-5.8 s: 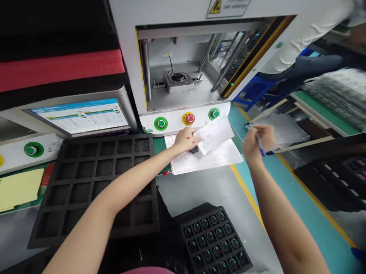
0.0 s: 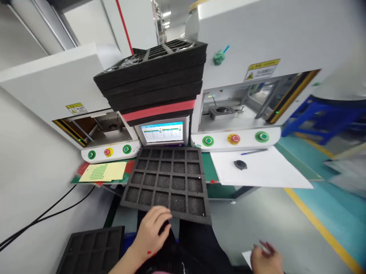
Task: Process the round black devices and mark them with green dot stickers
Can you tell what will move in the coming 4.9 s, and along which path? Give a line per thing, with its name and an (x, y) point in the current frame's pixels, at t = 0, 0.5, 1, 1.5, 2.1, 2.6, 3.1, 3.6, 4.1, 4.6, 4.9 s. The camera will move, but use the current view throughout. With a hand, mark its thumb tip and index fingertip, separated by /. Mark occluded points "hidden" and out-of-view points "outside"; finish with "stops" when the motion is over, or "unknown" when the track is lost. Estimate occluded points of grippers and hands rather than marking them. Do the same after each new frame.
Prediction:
round black device: (240, 164) (240, 166) (203, 160) (149, 164) stops
round black device: (113, 126) (113, 126) (113, 126) (113, 126) (112, 126) (114, 134) (116, 144) (153, 168) (155, 172) stops
round black device: (223, 110) (223, 110) hidden hidden hidden hidden (234, 106) (176, 178) stops
left hand: (165, 221)/(172, 217) (176, 223)/(180, 215) (175, 222)/(181, 222) (177, 233)/(179, 223) (117, 126)/(115, 125) unknown
right hand: (257, 236)/(262, 240) (234, 158)/(239, 158) (198, 155)/(197, 158) (144, 165)/(147, 163) (173, 141)/(175, 141) unknown

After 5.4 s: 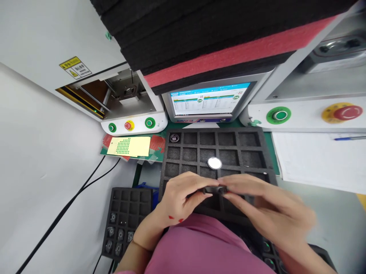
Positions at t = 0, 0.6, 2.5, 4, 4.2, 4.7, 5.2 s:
round black device: (214, 190) (191, 160) (160, 192) (190, 139) (190, 135) (191, 139) (191, 139)
left hand: (212, 194)/(223, 187) (193, 166)/(192, 158) (160, 185)/(175, 192) (191, 142)/(192, 139) (191, 141)/(192, 137) (221, 166)/(217, 153) (222, 156)/(220, 161)
right hand: (225, 192)/(228, 191) (243, 196)/(238, 200) unknown

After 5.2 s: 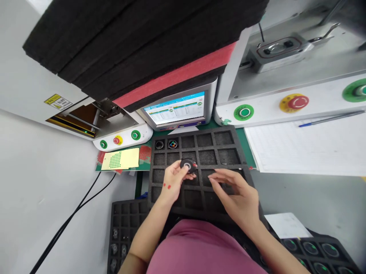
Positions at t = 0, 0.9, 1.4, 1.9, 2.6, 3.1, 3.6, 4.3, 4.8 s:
round black device: (188, 166) (182, 189) (144, 176) (134, 178) (145, 200) (162, 186) (168, 182) (173, 181) (171, 182)
clear plastic film: hidden hidden hidden hidden (145, 195) (175, 186) (176, 184) (170, 187) (168, 187)
left hand: (189, 161)/(193, 165) (183, 193)/(188, 184) (140, 177)/(145, 173) (132, 179)/(135, 179) (142, 203)/(146, 196) (160, 184)/(163, 186) (168, 179)/(171, 182) (161, 186)/(175, 180) (160, 190)/(172, 179)
right hand: (214, 179)/(214, 171) (188, 188)/(195, 185) (167, 197)/(167, 196) (152, 197)/(151, 187) (146, 193)/(152, 180) (178, 182)/(189, 173) (177, 182)/(190, 173) (171, 186)/(184, 175) (169, 188)/(183, 177)

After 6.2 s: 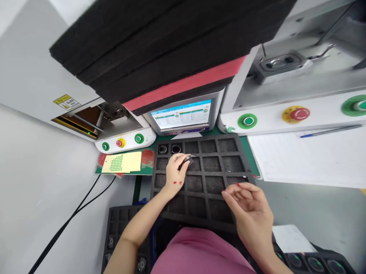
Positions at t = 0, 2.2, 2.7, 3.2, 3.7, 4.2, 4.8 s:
round black device: (186, 161) hidden (194, 151) stops
clear plastic film: hidden outside (144, 221) (162, 215) (169, 211) (165, 212) (210, 191)
left hand: (188, 159)/(191, 157) (133, 268)/(131, 272) (137, 228)/(137, 233) unknown

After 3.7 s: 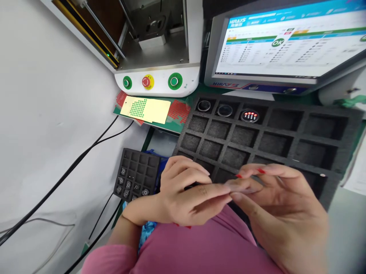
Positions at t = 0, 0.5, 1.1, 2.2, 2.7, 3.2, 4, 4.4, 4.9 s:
round black device: hidden hidden hidden (119, 187) (121, 180) (157, 153) (288, 168) (282, 161) (334, 183)
clear plastic film: (234, 186) (221, 184) (296, 176) hidden hidden hidden outside stops
clear plastic film: hidden hidden hidden hidden hidden hidden outside (353, 167) hidden
left hand: (226, 193)/(227, 190) (219, 181)/(219, 189) (233, 168)/(237, 172) (122, 178)/(119, 179) (122, 171)/(121, 172) (159, 154)/(159, 153) (302, 154)/(284, 163) (289, 142)/(276, 154) (352, 186)/(342, 165)
right hand: (231, 192)/(261, 175) (227, 196)/(266, 182) (321, 179)/outside unknown

